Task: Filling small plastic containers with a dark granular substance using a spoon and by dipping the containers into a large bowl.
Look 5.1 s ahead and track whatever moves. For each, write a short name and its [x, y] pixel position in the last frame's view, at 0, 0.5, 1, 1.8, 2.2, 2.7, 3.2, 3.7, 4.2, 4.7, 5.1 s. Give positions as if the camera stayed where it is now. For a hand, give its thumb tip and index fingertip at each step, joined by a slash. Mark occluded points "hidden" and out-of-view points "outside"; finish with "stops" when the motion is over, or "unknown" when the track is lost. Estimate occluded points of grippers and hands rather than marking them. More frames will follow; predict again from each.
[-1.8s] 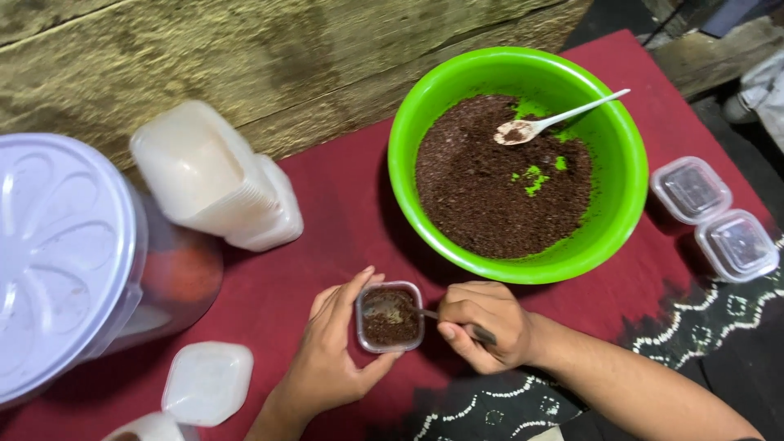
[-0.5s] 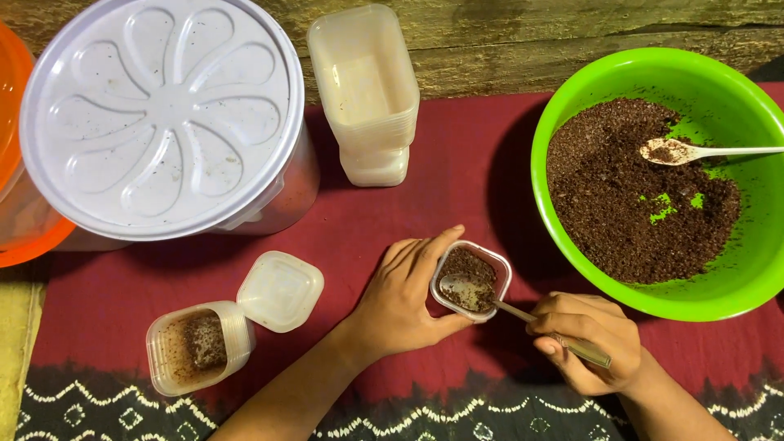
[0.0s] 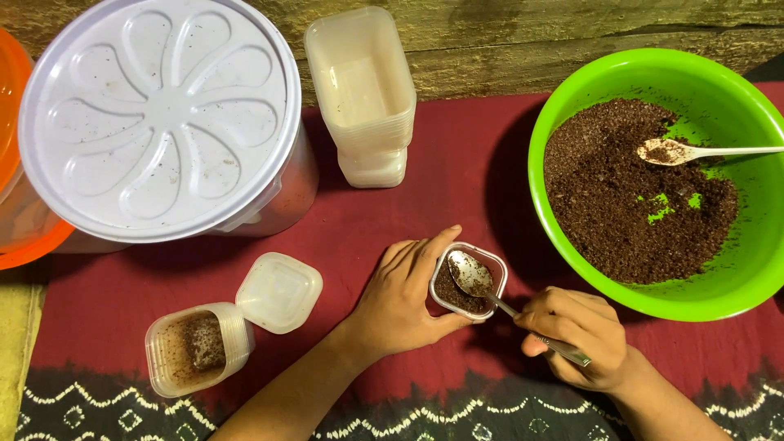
small clear square container of dark granules: [468, 281] [469, 285] [469, 286] [467, 288] [467, 288] [466, 289] [466, 289] [466, 290] [464, 291] [454, 283] [420, 230]
metal spoon: [512, 312] [515, 323] [507, 323] [502, 327] [501, 328] [499, 329] [500, 331] [503, 328] [492, 336] [476, 329] [455, 266]
left hand: [479, 319]/[456, 231] [468, 321]/[465, 238] [461, 326]/[469, 244] [468, 321]/[466, 242] [466, 322]/[468, 246] [463, 323]/[470, 245] [460, 325]/[468, 242] [455, 323]/[465, 240] [466, 327]/[464, 235] [459, 318]/[484, 301] [436, 262]/[446, 242]
right hand: [525, 345]/[523, 324] [538, 364]/[527, 340] [514, 368]/[505, 337] [509, 379]/[503, 347] [506, 379]/[501, 351] [513, 379]/[503, 356] [517, 386]/[505, 354] [525, 383]/[512, 352] [502, 395]/[494, 362] [490, 357]/[475, 334] [517, 284]/[514, 245]

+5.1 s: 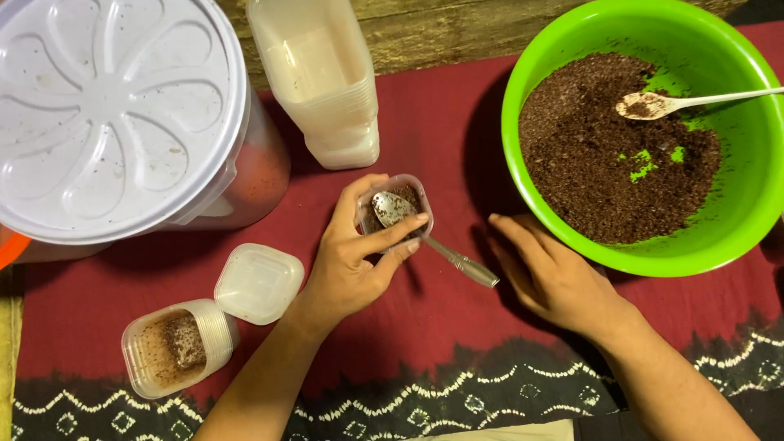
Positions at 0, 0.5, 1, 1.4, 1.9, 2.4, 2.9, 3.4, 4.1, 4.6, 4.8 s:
small clear square container of dark granules: [394, 208] [378, 200] [382, 205] [373, 207] [367, 209] [368, 209] [374, 213] [392, 229] [390, 278] [401, 278] [398, 287]
metal spoon: [434, 243] [418, 221] [421, 224] [428, 226] [421, 225] [417, 224] [419, 227] [434, 250] [436, 290] [447, 320] [442, 329]
left hand: [414, 240]/[422, 218] [399, 221]/[400, 196] [406, 225]/[406, 192] [401, 224]/[372, 173] [399, 227]/[346, 167] [399, 230]/[344, 164] [397, 233]/[348, 170] [413, 255]/[370, 181] [413, 312]/[361, 222] [404, 309]/[392, 227] [408, 325]/[391, 232]
right hand: [499, 255]/[493, 216] [510, 263]/[490, 242] [598, 217]/[587, 215] [508, 261]/[494, 247] [446, 241]/[441, 227] [441, 229]/[456, 226] [595, 213]/[584, 215] [521, 308]/[520, 256] [436, 304]/[432, 295] [449, 353]/[451, 334] [443, 363]/[446, 345]

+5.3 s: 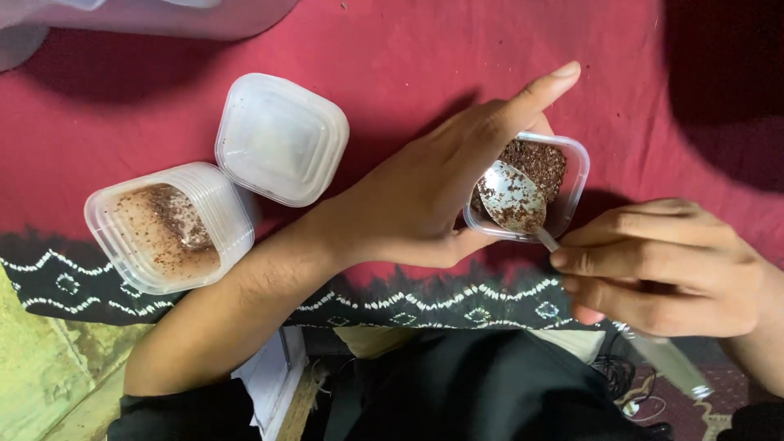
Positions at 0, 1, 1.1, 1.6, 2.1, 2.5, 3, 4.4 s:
small clear square container of dark granules: [527, 186] [528, 188] [528, 190] [532, 192] [530, 202] [539, 215] [537, 204] [548, 198]
metal spoon: [573, 265] [596, 246] [605, 263] [615, 275] [603, 285] [581, 287] [583, 291] [588, 283]
left hand: [517, 229]/[559, 88] [544, 231]/[562, 82] [544, 232]/[558, 89] [553, 244]/[561, 108] [536, 260]/[577, 111] [548, 291]/[584, 115] [500, 241]/[571, 146] [539, 234]/[556, 132]
right hand: [567, 308]/[574, 292] [582, 283]/[593, 259] [603, 307]/[597, 271] [606, 324]/[613, 294] [588, 336]/[597, 307] [562, 336]/[574, 304] [565, 340]/[575, 305] [562, 316]/[575, 301]

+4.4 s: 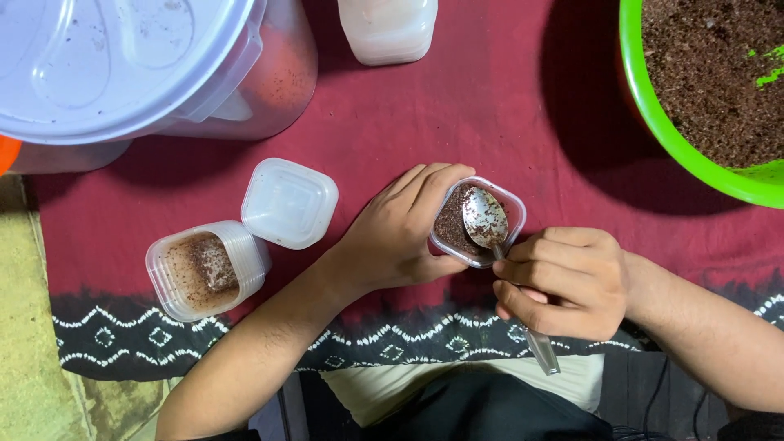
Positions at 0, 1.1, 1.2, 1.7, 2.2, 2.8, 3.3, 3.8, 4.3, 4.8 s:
small clear square container of dark granules: [478, 222] [476, 230] [476, 230] [477, 230] [477, 226] [471, 217] [451, 195] [445, 179] [613, 218] [650, 229]
metal spoon: [508, 276] [514, 295] [517, 303] [506, 286] [495, 275] [526, 284] [653, 290] outside outside outside
left hand: [480, 251]/[471, 175] [485, 249]/[476, 184] [486, 251]/[476, 184] [474, 252]/[477, 181] [457, 255]/[478, 173] [471, 254]/[467, 159] [475, 230]/[447, 139] [476, 218]/[435, 130] [638, 257]/[620, 155] [673, 253]/[663, 165]
right hand: [493, 302]/[504, 292] [500, 328]/[506, 318] [506, 335]/[509, 323] [497, 328]/[498, 308] [483, 315]/[488, 298] [523, 328]/[516, 302] [652, 323]/[641, 307] outside outside outside

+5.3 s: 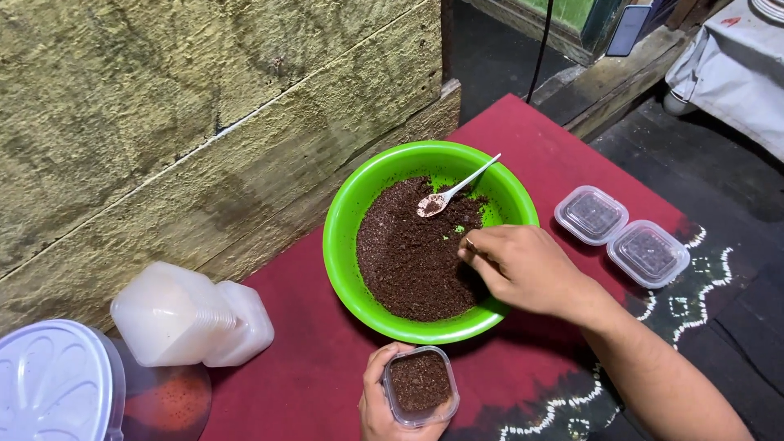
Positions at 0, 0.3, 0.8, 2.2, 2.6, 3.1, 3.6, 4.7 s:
small clear square container of dark granules: [420, 386] [419, 385] [419, 385] [398, 379] [399, 294] [423, 292] [421, 327] outside
metal spoon: [470, 251] [477, 242] [484, 245] [485, 246] [500, 240] [486, 274] [466, 323] [355, 406]
left hand: [452, 381]/[392, 348] [451, 383]/[392, 348] [449, 379]/[391, 349] [449, 389]/[362, 338] [441, 308]/[368, 266] [461, 305]/[390, 257] [463, 348]/[383, 286] outside/[293, 420]
right hand: [474, 257]/[468, 262] [470, 246]/[481, 251] [473, 249]/[480, 250] [490, 240]/[503, 234] [510, 239]/[525, 232] [501, 292]/[495, 294] [495, 346]/[485, 324] [358, 398]/[358, 398]

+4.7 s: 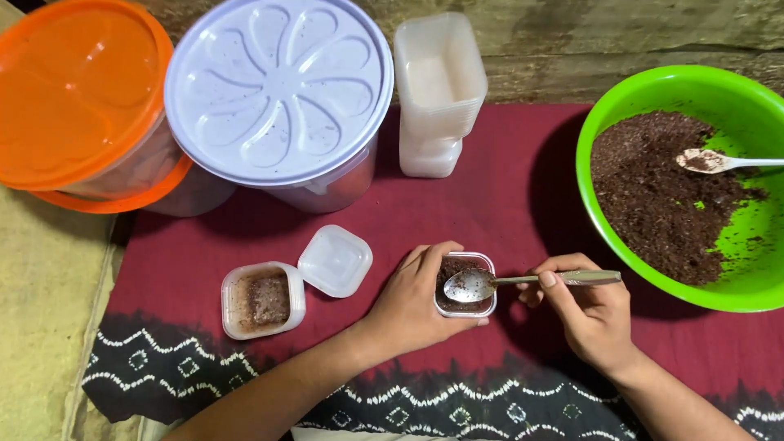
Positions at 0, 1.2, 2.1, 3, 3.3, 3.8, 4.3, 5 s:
small clear square container of dark granules: [464, 284] [466, 284] [468, 285] [471, 291] [476, 295] [475, 296] [475, 299] [480, 303]
metal spoon: [529, 279] [520, 307] [515, 312] [527, 290] [527, 285] [530, 283] [539, 286] [525, 288]
left hand: [483, 326]/[460, 250] [480, 318]/[462, 252] [478, 319]/[465, 252] [476, 326]/[473, 253] [466, 330]/[479, 250] [484, 339]/[476, 245] [472, 342]/[483, 246] [475, 347]/[486, 248]
right hand: [544, 275]/[534, 276] [542, 327]/[538, 325] [530, 343]/[532, 329] [559, 305]/[559, 302] [553, 284]/[548, 287] [559, 280]/[555, 277] [566, 280]/[558, 280] [548, 280]/[541, 282]

